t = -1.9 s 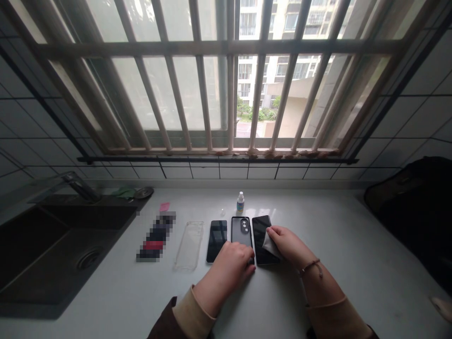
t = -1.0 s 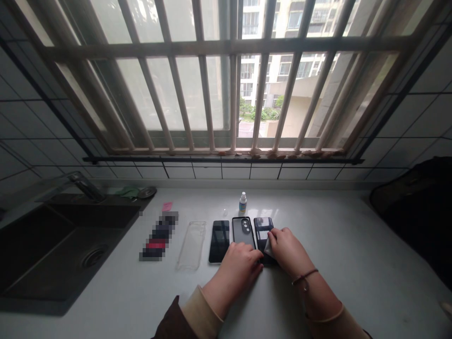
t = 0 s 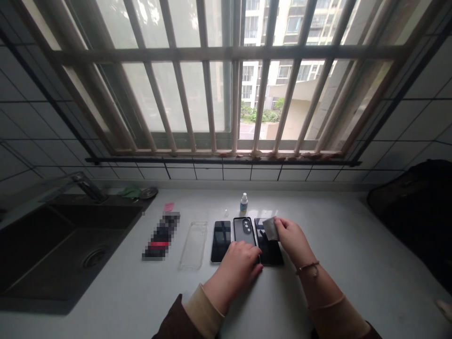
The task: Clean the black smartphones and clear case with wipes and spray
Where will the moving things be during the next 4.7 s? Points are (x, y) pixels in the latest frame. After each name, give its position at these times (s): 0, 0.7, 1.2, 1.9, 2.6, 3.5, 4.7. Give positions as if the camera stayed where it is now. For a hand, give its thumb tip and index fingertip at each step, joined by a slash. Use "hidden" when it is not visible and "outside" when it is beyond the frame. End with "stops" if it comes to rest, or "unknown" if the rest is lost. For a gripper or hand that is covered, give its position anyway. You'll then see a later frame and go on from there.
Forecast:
grey cleaning wipe: (270, 229) (255, 207) stops
smaller black smartphone: (221, 240) (221, 240) (221, 240) (222, 240) (220, 234) (240, 238) (241, 239)
clear phone case: (194, 245) (194, 245) (194, 245) (194, 245) (194, 245) (194, 245) (231, 234)
left hand: (261, 268)/(261, 258) (260, 269)/(261, 254) (260, 259)/(258, 245) (226, 240)/(217, 230) (229, 239)/(212, 223) (181, 235)/(179, 237) (229, 225)/(225, 213)
right hand: (273, 217)/(268, 225) (255, 202)/(257, 199) (262, 217)/(261, 218) (259, 225)/(258, 229) (249, 230)/(246, 234) (249, 227)/(239, 228) (248, 228)/(244, 219)

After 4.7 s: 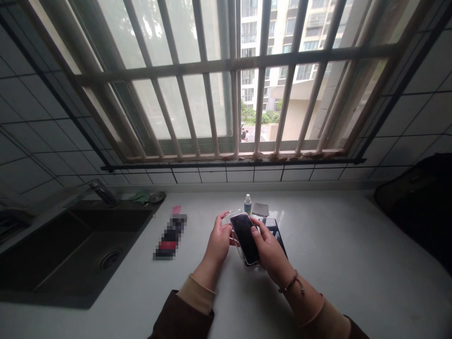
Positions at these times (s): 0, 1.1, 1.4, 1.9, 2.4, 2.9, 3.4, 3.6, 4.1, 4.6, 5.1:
smaller black smartphone: (246, 238) (231, 233) (229, 235) (231, 231) (234, 226) (239, 227) (240, 227) (242, 227) (246, 232) (259, 237) (252, 237)
clear phone case: (236, 233) (231, 234) (229, 234) (230, 231) (233, 226) (239, 228) (239, 227) (241, 227) (246, 233) (259, 237) (252, 237)
left hand: (234, 225)/(230, 214) (221, 216)/(219, 211) (220, 216)/(225, 216) (222, 217)/(226, 216) (227, 218)/(233, 228) (233, 221)/(238, 230) (235, 224)/(237, 235) (236, 224)/(239, 232) (244, 236)/(249, 227) (249, 240)/(248, 254) (252, 242)/(248, 230)
right hand: (252, 227)/(248, 219) (243, 242)/(244, 259) (235, 250)/(240, 265) (237, 244)/(244, 264) (243, 236)/(247, 256) (233, 253)/(239, 258) (232, 253)/(238, 258) (232, 253)/(240, 261) (261, 227)/(247, 248) (277, 222)/(262, 236) (269, 221)/(262, 240)

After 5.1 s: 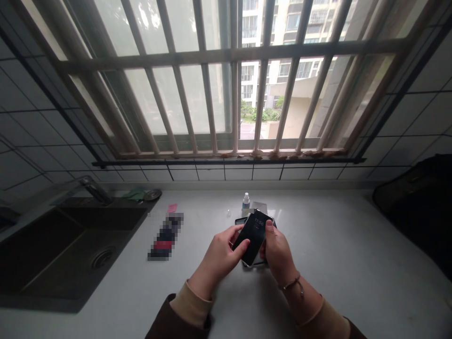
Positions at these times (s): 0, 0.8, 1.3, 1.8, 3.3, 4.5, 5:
smaller black smartphone: (251, 237) (215, 233) (218, 239) stops
larger black smartphone: (271, 240) (271, 240) (271, 240) (271, 240) (269, 245) (255, 236) (252, 237)
black-rimmed phone case: (240, 226) (240, 226) (240, 226) (240, 226) (236, 232) (243, 238) (249, 238)
left hand: (251, 243)/(247, 230) (222, 233)/(209, 226) (225, 239)/(213, 234) (225, 239)/(213, 235) (233, 231)/(235, 229) (242, 233)/(235, 217) (253, 235)/(249, 222)
right hand: (269, 222)/(261, 241) (247, 237)/(253, 227) (259, 240)/(260, 243) (258, 236)/(260, 243) (260, 238)/(273, 227) (247, 233)/(259, 212) (255, 229)/(259, 215)

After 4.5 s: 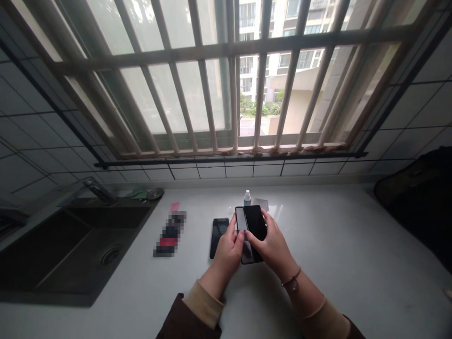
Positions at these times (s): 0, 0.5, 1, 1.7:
left hand: (243, 230)/(236, 214) (254, 232)/(250, 219) (247, 229)/(250, 222) (250, 234)/(254, 234)
right hand: (248, 230)/(260, 209) (256, 225)/(260, 212) (260, 220)/(256, 226) (261, 219)/(255, 224)

